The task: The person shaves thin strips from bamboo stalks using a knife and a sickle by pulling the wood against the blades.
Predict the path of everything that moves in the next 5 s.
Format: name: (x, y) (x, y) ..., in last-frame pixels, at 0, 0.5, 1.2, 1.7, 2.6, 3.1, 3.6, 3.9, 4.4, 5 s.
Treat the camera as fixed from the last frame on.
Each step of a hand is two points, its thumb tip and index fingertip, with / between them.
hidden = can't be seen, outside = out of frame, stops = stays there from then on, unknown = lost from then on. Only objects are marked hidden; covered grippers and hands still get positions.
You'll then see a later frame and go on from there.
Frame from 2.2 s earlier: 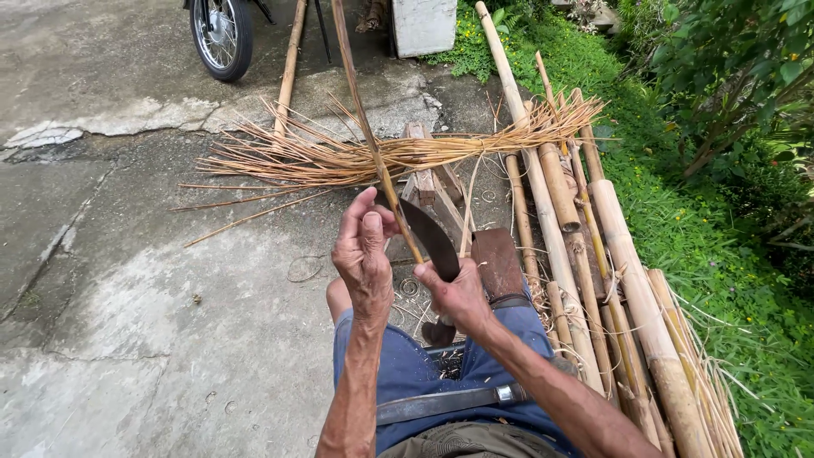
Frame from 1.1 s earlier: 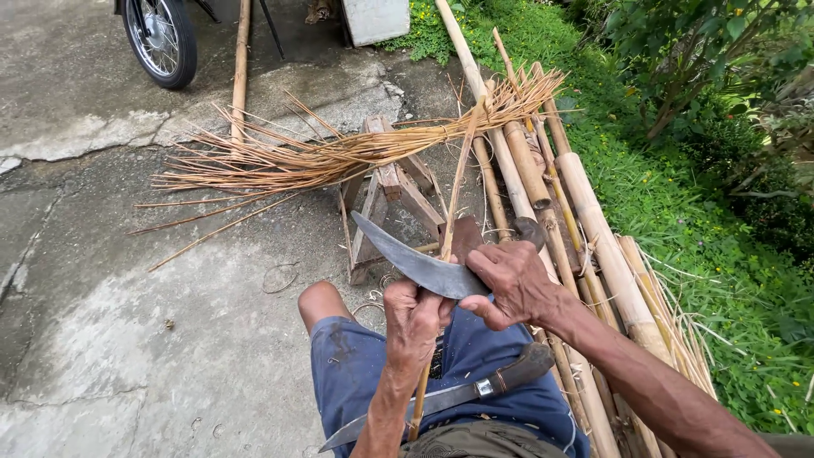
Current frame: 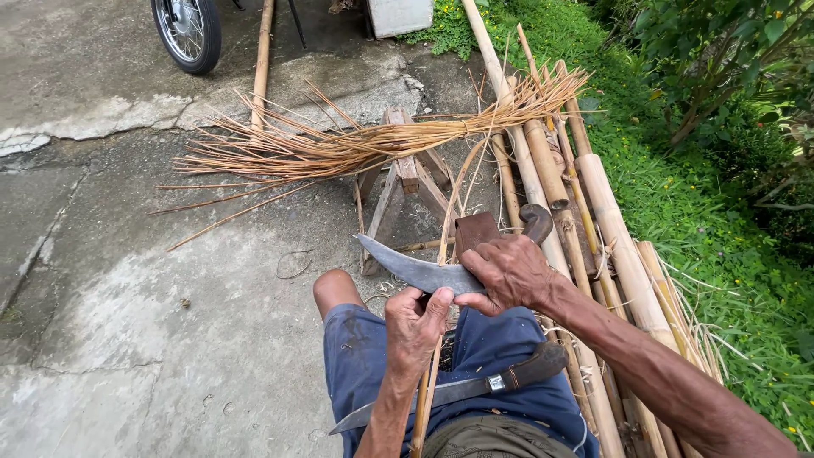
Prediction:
curved sickle knife with dark handle: (450, 277) (478, 232) (454, 278) (463, 268) (452, 284) (455, 280) (452, 278) (446, 283) (446, 284) (447, 276)
left hand: (448, 290)/(448, 305) (435, 289)/(448, 277) (447, 293)/(458, 297) (454, 284)/(461, 294) (451, 298)/(458, 310) (453, 295)/(458, 310) (447, 303)/(453, 297) (443, 303)/(450, 302) (448, 300)/(451, 311) (447, 291)/(449, 302)
right hand: (454, 302)/(478, 265) (468, 253)/(490, 238) (458, 306)/(474, 266) (460, 297)/(489, 260) (456, 309)/(478, 272) (454, 307)/(483, 269) (458, 294)/(485, 271) (452, 309)/(478, 278) (451, 306)/(477, 273) (450, 301)/(476, 265)

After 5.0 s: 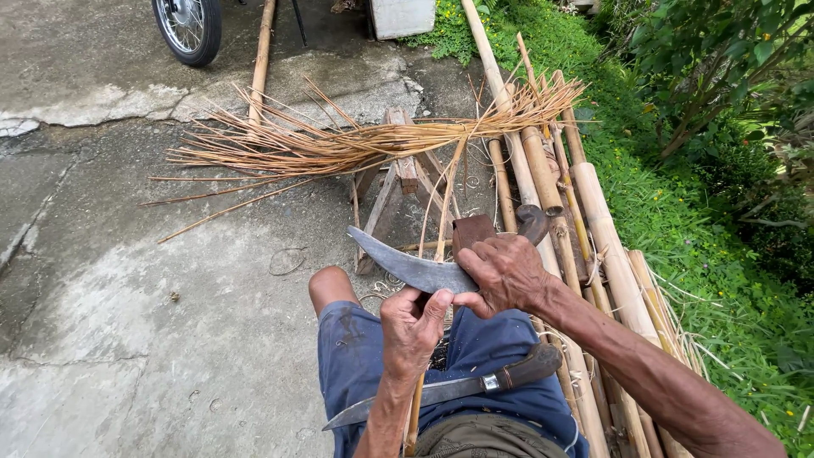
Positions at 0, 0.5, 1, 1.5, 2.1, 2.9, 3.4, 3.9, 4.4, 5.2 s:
curved sickle knife with dark handle: (446, 276) (453, 271) (458, 274) (459, 275) (481, 240) (470, 250) (451, 288) (450, 281) (449, 283) (449, 276)
left hand: (447, 291)/(448, 302) (449, 284)/(451, 295) (446, 292)/(456, 297) (448, 289)/(454, 299) (433, 289)/(448, 284) (441, 290)/(453, 283) (442, 296)/(455, 298) (450, 293)/(456, 290) (443, 293)/(450, 270) (455, 286)/(453, 289)
right hand: (449, 301)/(475, 266) (450, 296)/(480, 263) (454, 301)/(483, 273) (455, 302)/(483, 271) (495, 243)/(474, 238) (471, 269)/(472, 259) (484, 291)/(461, 259) (484, 281)/(467, 257) (482, 286)/(466, 265) (476, 275)/(463, 250)

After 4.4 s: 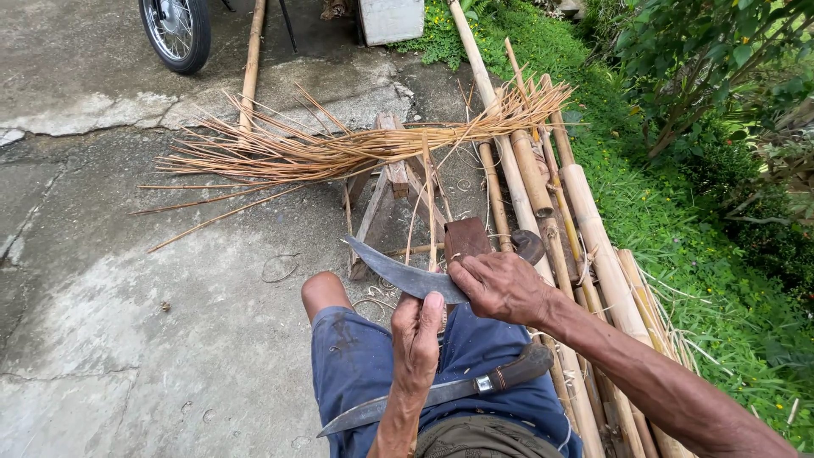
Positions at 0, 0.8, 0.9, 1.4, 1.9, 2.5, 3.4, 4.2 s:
curved sickle knife with dark handle: (439, 286) (438, 280) (438, 279) (436, 277) (425, 282) (433, 277) (454, 233) (427, 277)
long thin bamboo strip: (431, 285) (429, 288) (429, 288) (418, 290) (421, 286) (426, 287) (404, 276) (417, 288)
left hand: (433, 296)/(439, 273) (444, 290)/(443, 293) (443, 288)/(441, 292) (420, 288)/(428, 273) (433, 300)/(435, 297) (438, 290)/(437, 295) (406, 279)/(410, 263) (426, 288)/(431, 303)
right hand: (471, 289)/(455, 268) (465, 278)/(451, 254) (462, 276)/(450, 253) (459, 279)/(448, 255) (461, 297)/(435, 259) (456, 279)/(438, 247) (463, 233)/(456, 221) (454, 277)/(440, 255)

